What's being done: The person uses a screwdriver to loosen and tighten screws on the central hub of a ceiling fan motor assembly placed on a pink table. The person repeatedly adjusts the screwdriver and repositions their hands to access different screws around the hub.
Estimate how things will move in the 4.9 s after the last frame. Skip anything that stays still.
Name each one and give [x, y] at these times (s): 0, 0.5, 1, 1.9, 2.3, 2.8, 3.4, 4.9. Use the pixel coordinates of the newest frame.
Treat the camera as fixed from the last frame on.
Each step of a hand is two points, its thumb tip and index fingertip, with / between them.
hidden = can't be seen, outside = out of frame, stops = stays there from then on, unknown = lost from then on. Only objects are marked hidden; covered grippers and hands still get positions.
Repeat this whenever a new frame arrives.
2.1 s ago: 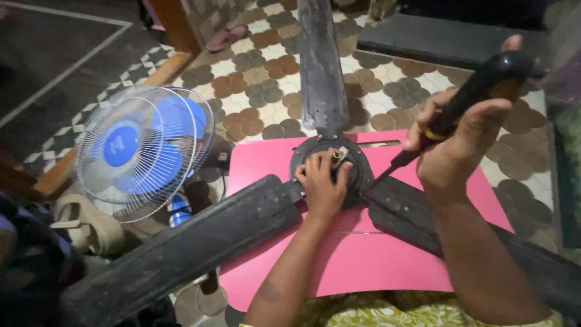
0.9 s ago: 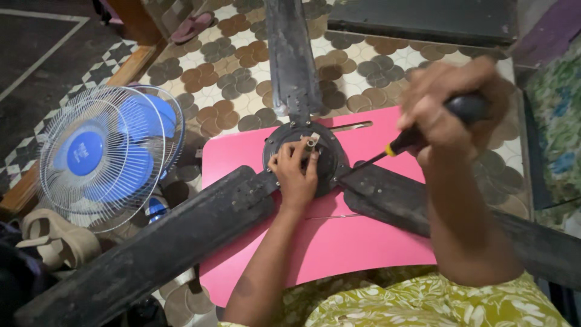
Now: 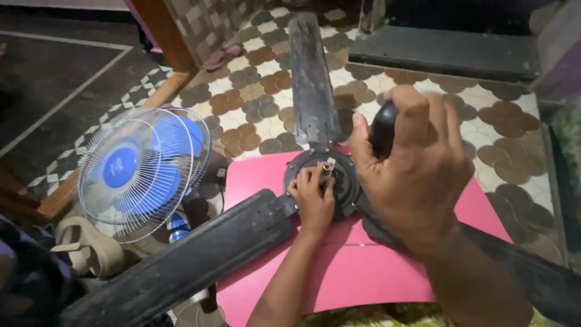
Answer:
black and yellow screwdriver: [381, 134] [377, 138] [403, 127] [395, 129] [402, 145] [398, 127] [385, 126] [395, 119]
right hand: [357, 114]/[392, 96] [352, 122]/[380, 88] [403, 81]/[425, 71] [386, 80]/[406, 82] [395, 109]/[433, 92] [399, 93]/[421, 49] [377, 96]/[417, 59] [396, 92]/[429, 26]

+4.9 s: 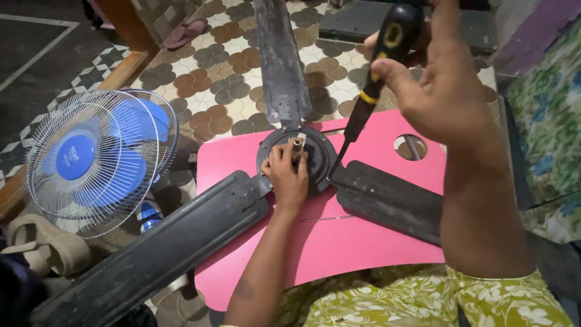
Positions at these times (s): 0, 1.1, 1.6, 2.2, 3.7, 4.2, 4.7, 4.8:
black and yellow screwdriver: [373, 88] [377, 89] [366, 96] [358, 104] [337, 109] [370, 105] [364, 111] [365, 110]
right hand: [373, 59]/outside [366, 59]/[412, 9] [373, 60]/[394, 27] [351, 87]/[379, 35] [333, 127]/[331, 91] [349, 119]/[368, 86] [349, 140]/[345, 108] [352, 139]/[347, 109]

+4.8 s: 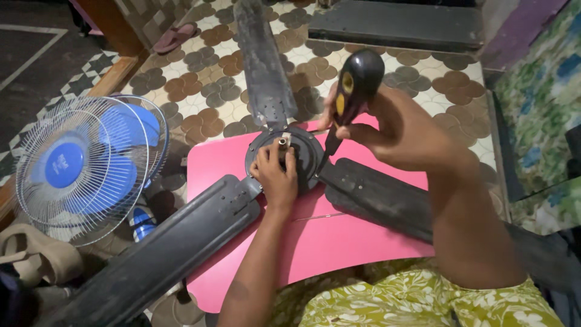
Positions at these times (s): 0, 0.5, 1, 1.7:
black and yellow screwdriver: [348, 107] [347, 94] [351, 81] [351, 93]
right hand: [336, 137]/[330, 107] [331, 113]/[345, 84] [342, 94]/[354, 34] [333, 116]/[342, 107]

